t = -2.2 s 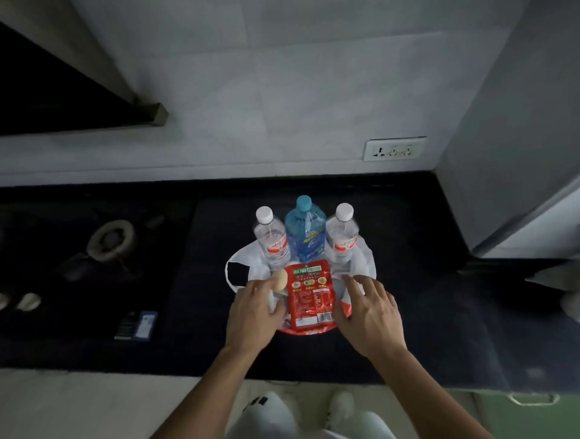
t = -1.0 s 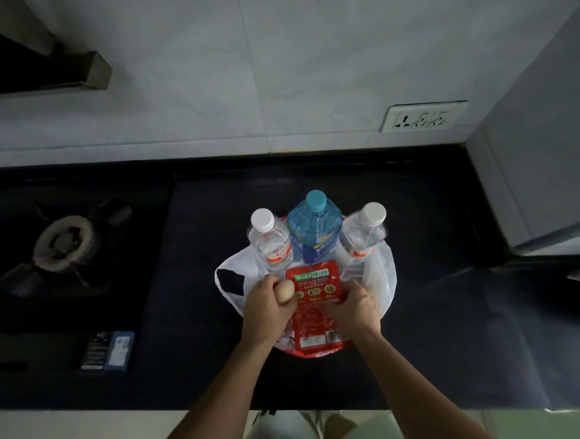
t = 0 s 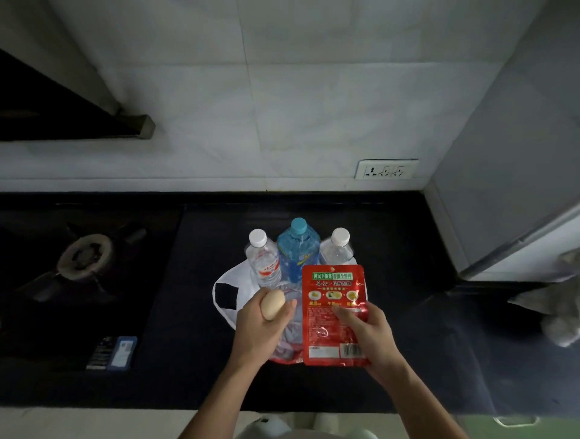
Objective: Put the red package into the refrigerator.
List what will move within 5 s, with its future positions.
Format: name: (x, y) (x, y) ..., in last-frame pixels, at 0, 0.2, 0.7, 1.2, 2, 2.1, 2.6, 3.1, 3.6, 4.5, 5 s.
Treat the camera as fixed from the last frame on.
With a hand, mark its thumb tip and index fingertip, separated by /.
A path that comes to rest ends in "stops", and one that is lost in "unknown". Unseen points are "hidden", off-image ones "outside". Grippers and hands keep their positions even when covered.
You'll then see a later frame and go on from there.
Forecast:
beige egg: (273, 304) (245, 320) outside outside hidden hidden hidden hidden hidden hidden hidden
red food package: (334, 315) (309, 320) (206, 390) outside hidden hidden hidden hidden hidden hidden hidden
left hand: (295, 303)/(287, 304) (269, 317)/(262, 320) (147, 431)/outside outside unknown
right hand: (335, 310)/(335, 304) (310, 314)/(310, 304) (199, 383)/(200, 366) outside unknown

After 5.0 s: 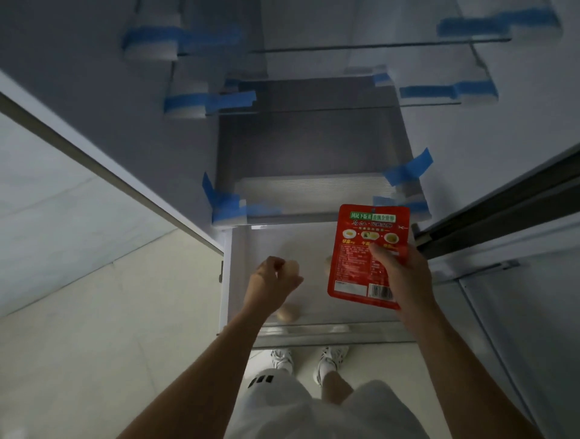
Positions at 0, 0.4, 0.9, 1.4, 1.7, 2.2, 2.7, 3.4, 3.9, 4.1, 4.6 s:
beige egg: (289, 271) (294, 277) (291, 278) (294, 279) (303, 271) stops
red food package: (369, 256) (375, 263) (375, 259) (375, 259) (376, 252) (341, 182) (310, 156) (315, 151) stops
left hand: (300, 276)/(286, 266) (306, 285)/(291, 273) (304, 286)/(289, 276) (306, 287)/(289, 271) (300, 254)/(289, 240) (278, 208)/(270, 180) (279, 208)/(271, 180) (274, 223)/(267, 196) (296, 341)/(289, 298) (303, 360)/(293, 315) (300, 346)/(291, 306)
right hand: (367, 246)/(371, 242) (375, 252)/(378, 248) (376, 249)/(381, 245) (376, 249)/(381, 245) (376, 245)/(382, 240) (339, 179)/(345, 173) (309, 150)/(324, 154) (333, 186)/(348, 171) (341, 317)/(350, 287) (348, 345)/(356, 308) (357, 341)/(360, 303)

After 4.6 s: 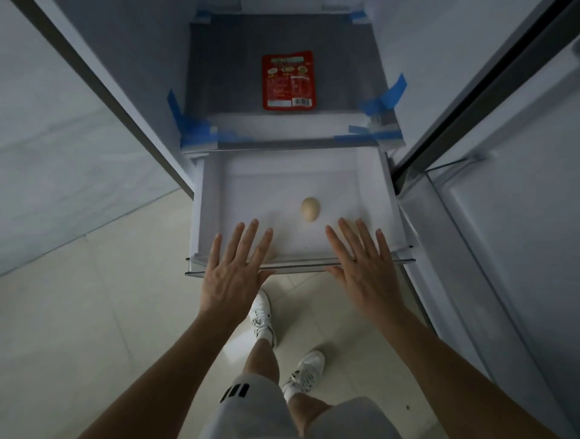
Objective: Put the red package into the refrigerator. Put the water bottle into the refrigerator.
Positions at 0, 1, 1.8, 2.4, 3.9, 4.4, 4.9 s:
clear refrigerator drawer: (297, 213) (291, 177) (283, 160) (285, 152) (323, 136) hidden hidden
left hand: (273, 270)/(264, 230) (247, 242)/(251, 195) (250, 172)/(237, 122) (251, 154)/(246, 108) (466, 248)/(523, 206) outside unknown
right hand: (331, 268)/(334, 228) (321, 220)/(336, 183) (311, 173)/(326, 127) (307, 165)/(321, 116) (521, 272)/(572, 232) outside unknown

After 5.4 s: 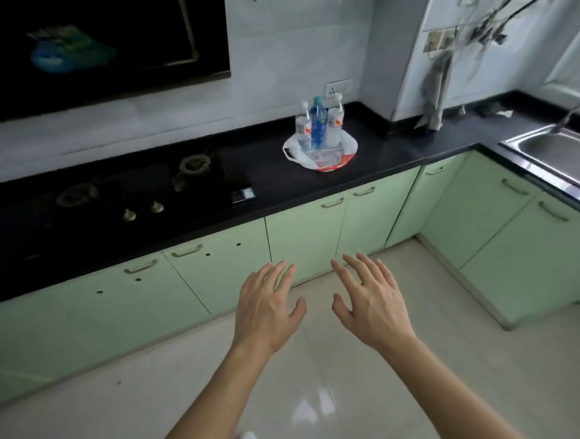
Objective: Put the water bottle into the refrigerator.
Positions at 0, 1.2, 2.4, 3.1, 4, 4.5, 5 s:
clear water bottle with white cap: (304, 128) (304, 128) (304, 128) (303, 128) (304, 115) (329, 83) (318, 90)
clear water bottle with white cap: (335, 119) (335, 119) (335, 119) (334, 121) (340, 109) (360, 79) (347, 85)
left hand: (300, 297)/(290, 270) (306, 160)/(304, 149) (315, 127)/(300, 122) (314, 132)/(300, 128) (315, 119)/(307, 115) (339, 90)/(333, 80) (329, 95)/(321, 87)
right hand: (339, 298)/(339, 265) (332, 164)/(338, 148) (346, 119)/(349, 107) (327, 128)/(333, 119) (330, 116)/(336, 108) (348, 84)/(353, 83) (336, 91)/(341, 86)

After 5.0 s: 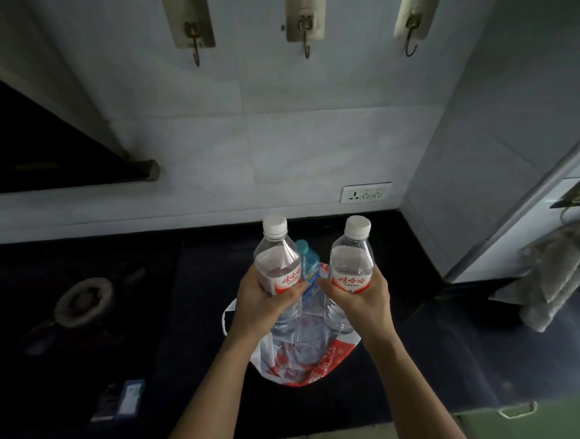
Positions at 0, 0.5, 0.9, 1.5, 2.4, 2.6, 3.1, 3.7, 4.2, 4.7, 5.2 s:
clear water bottle with white cap: (280, 274) (166, 358) outside hidden hidden hidden hidden hidden hidden hidden hidden
clear water bottle with white cap: (350, 274) (242, 305) outside hidden hidden hidden hidden hidden hidden hidden hidden
left hand: (301, 291)/(290, 266) (206, 344)/(169, 335) outside unknown
right hand: (318, 285)/(339, 265) (218, 342)/(227, 295) outside unknown

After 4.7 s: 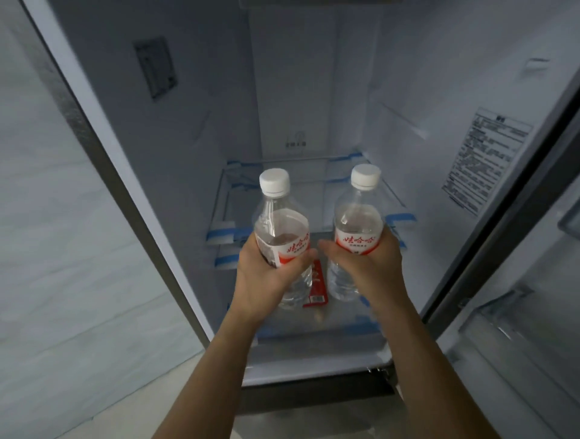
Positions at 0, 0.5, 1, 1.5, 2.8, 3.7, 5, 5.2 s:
clear water bottle with white cap: (283, 241) (261, 170) (262, 170) (262, 168) (256, 138) (256, 138) hidden hidden
clear water bottle with white cap: (357, 234) (328, 165) (319, 165) (318, 165) (296, 136) (296, 136) hidden hidden
left hand: (314, 255)/(293, 239) (286, 179)/(270, 162) (282, 178)/(264, 159) (283, 211)/(260, 193) (261, 183)/(238, 160) (317, 333)/(312, 295) unknown
right hand: (322, 245)/(349, 220) (299, 173)/(320, 157) (295, 175)/(313, 161) (295, 214)/(319, 190) (287, 187)/(303, 175) (338, 335)/(354, 308) unknown

